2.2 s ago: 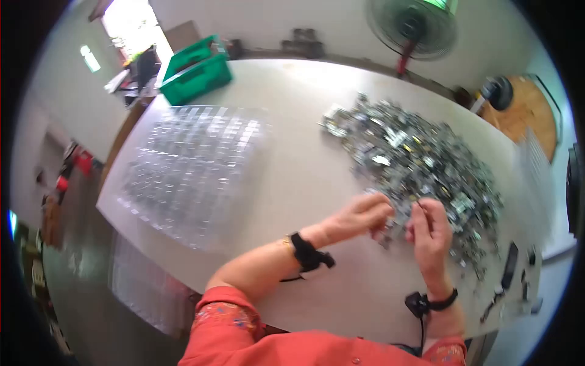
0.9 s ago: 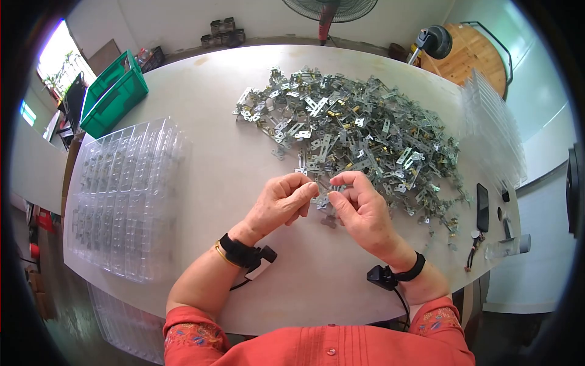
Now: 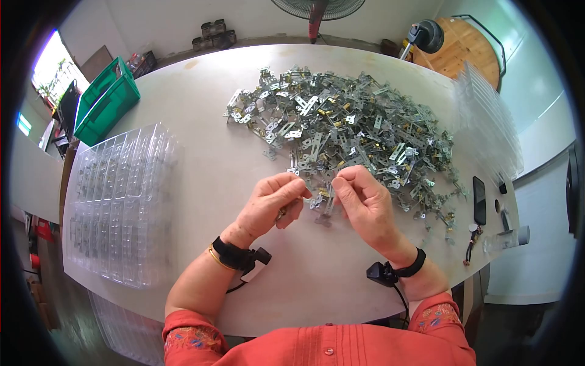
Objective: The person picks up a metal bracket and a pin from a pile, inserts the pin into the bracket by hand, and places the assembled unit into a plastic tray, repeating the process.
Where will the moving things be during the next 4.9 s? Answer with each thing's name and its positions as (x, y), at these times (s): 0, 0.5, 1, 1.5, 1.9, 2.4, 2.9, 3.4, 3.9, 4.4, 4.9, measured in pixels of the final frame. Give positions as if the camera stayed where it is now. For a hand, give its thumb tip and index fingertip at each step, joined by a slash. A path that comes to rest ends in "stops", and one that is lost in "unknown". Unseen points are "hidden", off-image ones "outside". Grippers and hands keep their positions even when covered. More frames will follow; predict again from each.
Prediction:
silver metal bracket: (287, 209) (284, 201) (287, 201) (298, 198) (313, 202) (298, 205) (305, 192) (306, 175) (292, 181) (292, 196) (297, 192)
thin metal pin: (333, 181) (319, 185) (319, 185) (322, 194) (316, 191) (320, 192) (318, 195) (315, 197) (313, 199) (318, 188) (319, 188)
left hand: (298, 178)/(306, 197) (292, 174)/(302, 190) (295, 176)/(302, 194) (299, 182)/(302, 200) (310, 197)/(308, 212) (304, 187)/(307, 208) (286, 168)/(315, 198) (287, 177)/(303, 160) (277, 165)/(296, 167) (295, 175)/(304, 187) (298, 177)/(302, 189)
right hand: (337, 184)/(337, 186) (327, 193)/(327, 191) (328, 193)/(329, 190) (330, 193)/(322, 191) (328, 193)/(321, 200) (327, 204)/(329, 200) (329, 195)/(331, 189) (342, 177)/(336, 179) (319, 203)/(316, 207) (327, 195)/(323, 197) (326, 197)/(325, 189)

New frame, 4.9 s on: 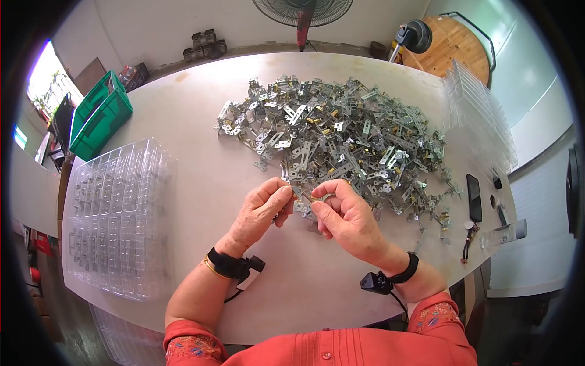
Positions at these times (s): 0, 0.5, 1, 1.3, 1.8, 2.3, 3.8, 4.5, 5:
silver metal bracket: (287, 201) (300, 199) (304, 204) (283, 214) (279, 208) (283, 205) (305, 202) (301, 188) (305, 193)
thin metal pin: (308, 197) (312, 202) (309, 204) (326, 187) (309, 194) (310, 194) (313, 192) (315, 191) (310, 201)
left hand: (287, 187)/(292, 199) (297, 198)/(297, 205) (305, 208)/(302, 214) (291, 191)/(296, 204) (281, 184)/(290, 198) (283, 188)/(290, 199) (296, 200)/(296, 196) (301, 203)/(300, 190) (302, 205)/(299, 191)
right hand: (316, 205)/(314, 197) (315, 206)/(312, 199) (316, 208)/(317, 205) (329, 192)/(326, 195) (319, 202)/(315, 202) (319, 202)/(317, 203) (323, 196)/(319, 196) (326, 199)/(326, 195) (318, 206)/(320, 202)

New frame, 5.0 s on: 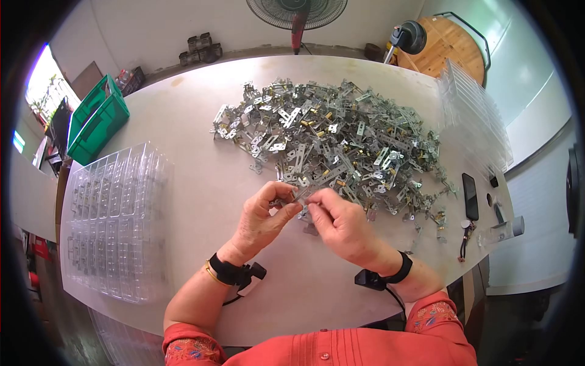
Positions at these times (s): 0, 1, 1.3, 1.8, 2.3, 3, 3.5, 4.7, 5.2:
silver metal bracket: (300, 195) (310, 203) (308, 200) (290, 194) (247, 188) (95, 256) (102, 246) hidden hidden
thin metal pin: (305, 203) (320, 185) (320, 183) (301, 245) (285, 293) (283, 292) hidden (283, 293) (283, 290)
silver metal bracket with wide ends: hidden hidden hidden hidden hidden hidden hidden (242, 132) (233, 122)
left hand: (298, 207)/(295, 193) (303, 217)/(306, 204) (303, 212)/(299, 198) (290, 192)/(287, 182) (247, 187)/(244, 178) (96, 253)/(94, 253) (100, 254)/(99, 255) (278, 239)/(269, 228) (226, 119)/(225, 119)
right hand: (313, 208)/(315, 204) (325, 193)/(321, 186) (326, 190)/(322, 186) (305, 234)/(302, 236) (292, 292)/(292, 293) (290, 289)/(290, 290) unknown

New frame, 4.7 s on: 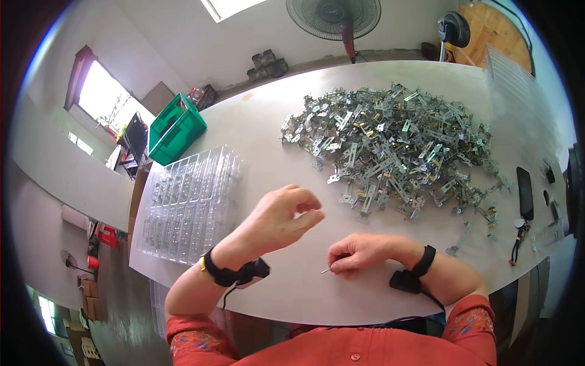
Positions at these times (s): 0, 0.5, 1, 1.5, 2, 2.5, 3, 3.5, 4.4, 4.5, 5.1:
thin metal pin: (326, 271) (327, 269) (328, 266) (327, 266) (327, 266) (327, 266) (329, 266) (305, 291) hidden hidden (336, 171)
silver metal bracket: hidden hidden hidden hidden (305, 146) (312, 147) (340, 205) (325, 174) (312, 179) (314, 180) (320, 185)
silver metal bracket with wide ends: (291, 131) (296, 128) (292, 127) (284, 139) (285, 138) (281, 157) stops
left hand: (318, 213)/(314, 205) (290, 126)/(290, 126) (287, 123)/(282, 126) (280, 140)/(277, 144) (280, 146)/(275, 145) (309, 155)/(308, 156) (342, 189)/(346, 199) (317, 155)/(328, 168) (306, 161)/(316, 171) (307, 162)/(317, 175) (315, 170)/(325, 186)
right hand: (334, 269)/(335, 272) (334, 267)/(336, 270) (335, 263)/(337, 268) (334, 264)/(336, 269) (334, 264)/(337, 268) (336, 264)/(337, 268) (335, 265)/(337, 270) (312, 287)/(311, 288) (306, 290)/(305, 293) (305, 288)/(304, 292) (345, 176)/(340, 179)

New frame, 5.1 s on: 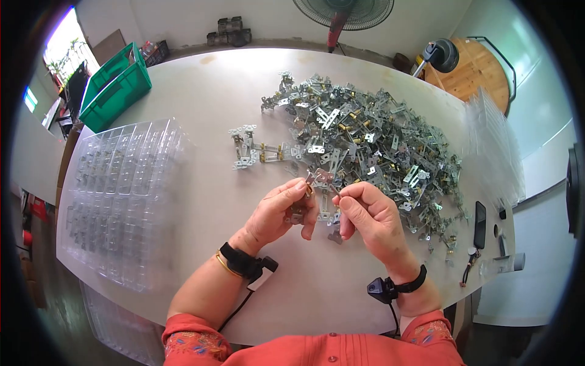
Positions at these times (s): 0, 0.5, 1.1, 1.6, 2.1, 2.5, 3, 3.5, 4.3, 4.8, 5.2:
thin metal pin: (335, 191) (337, 187) (339, 193) (334, 191) (358, 188) (340, 190) (340, 190) (342, 194) (344, 207) (333, 197) (333, 196)
silver metal bracket: (303, 199) (307, 202) (311, 196) (324, 199) (312, 212) (302, 203) (304, 201) (312, 205) (340, 221) (313, 209) (327, 186)
left hand: (301, 180)/(309, 201) (308, 185)/(314, 203) (309, 186)/(313, 203) (322, 203)/(319, 213) (317, 195)/(319, 214) (304, 182)/(311, 201) (307, 185)/(313, 204) (314, 193)/(316, 210) (330, 215)/(324, 230) (315, 191)/(318, 215) (289, 177)/(318, 185)
right hand: (347, 201)/(338, 202) (347, 197)/(341, 199) (346, 199)/(344, 186) (342, 201)/(339, 198) (365, 185)/(363, 192) (347, 197)/(344, 199) (348, 199)/(347, 200) (350, 198)/(345, 194) (349, 198)/(349, 203) (342, 213)/(345, 210) (365, 187)/(361, 184)

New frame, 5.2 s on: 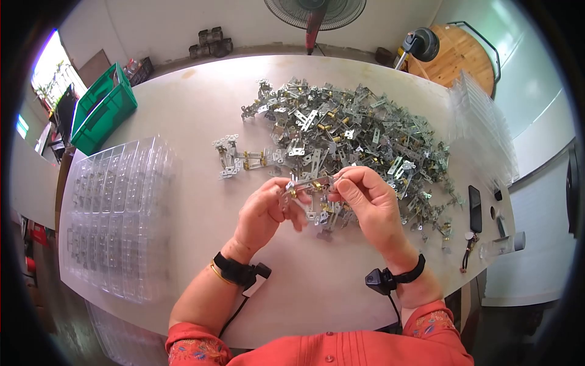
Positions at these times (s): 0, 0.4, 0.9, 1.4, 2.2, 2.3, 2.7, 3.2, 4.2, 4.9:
thin metal pin: (311, 195) (312, 195) (312, 194) (310, 196) (311, 203) (311, 205) (333, 184) (314, 194) hidden (319, 194)
silver metal bracket: (306, 187) (295, 186) (290, 203) (294, 207) (304, 205) (305, 205) (290, 223) (291, 205) (314, 210) (301, 206)
left hand: (268, 181)/(298, 186) (282, 186)/(297, 172) (287, 189)/(296, 199) (295, 195)/(299, 206) (308, 209)/(306, 214) (309, 210)/(306, 213) (300, 201)/(303, 212) (289, 192)/(294, 205) (311, 214)/(307, 218) (313, 213)/(303, 212)
right hand: (342, 183)/(339, 181) (328, 190)/(323, 193) (326, 198)/(320, 197) (320, 205)/(315, 201) (319, 208)/(320, 204) (322, 208)/(322, 205) (338, 190)/(337, 191) (324, 199)/(322, 198) (326, 198)/(319, 199) (327, 199)/(326, 196)

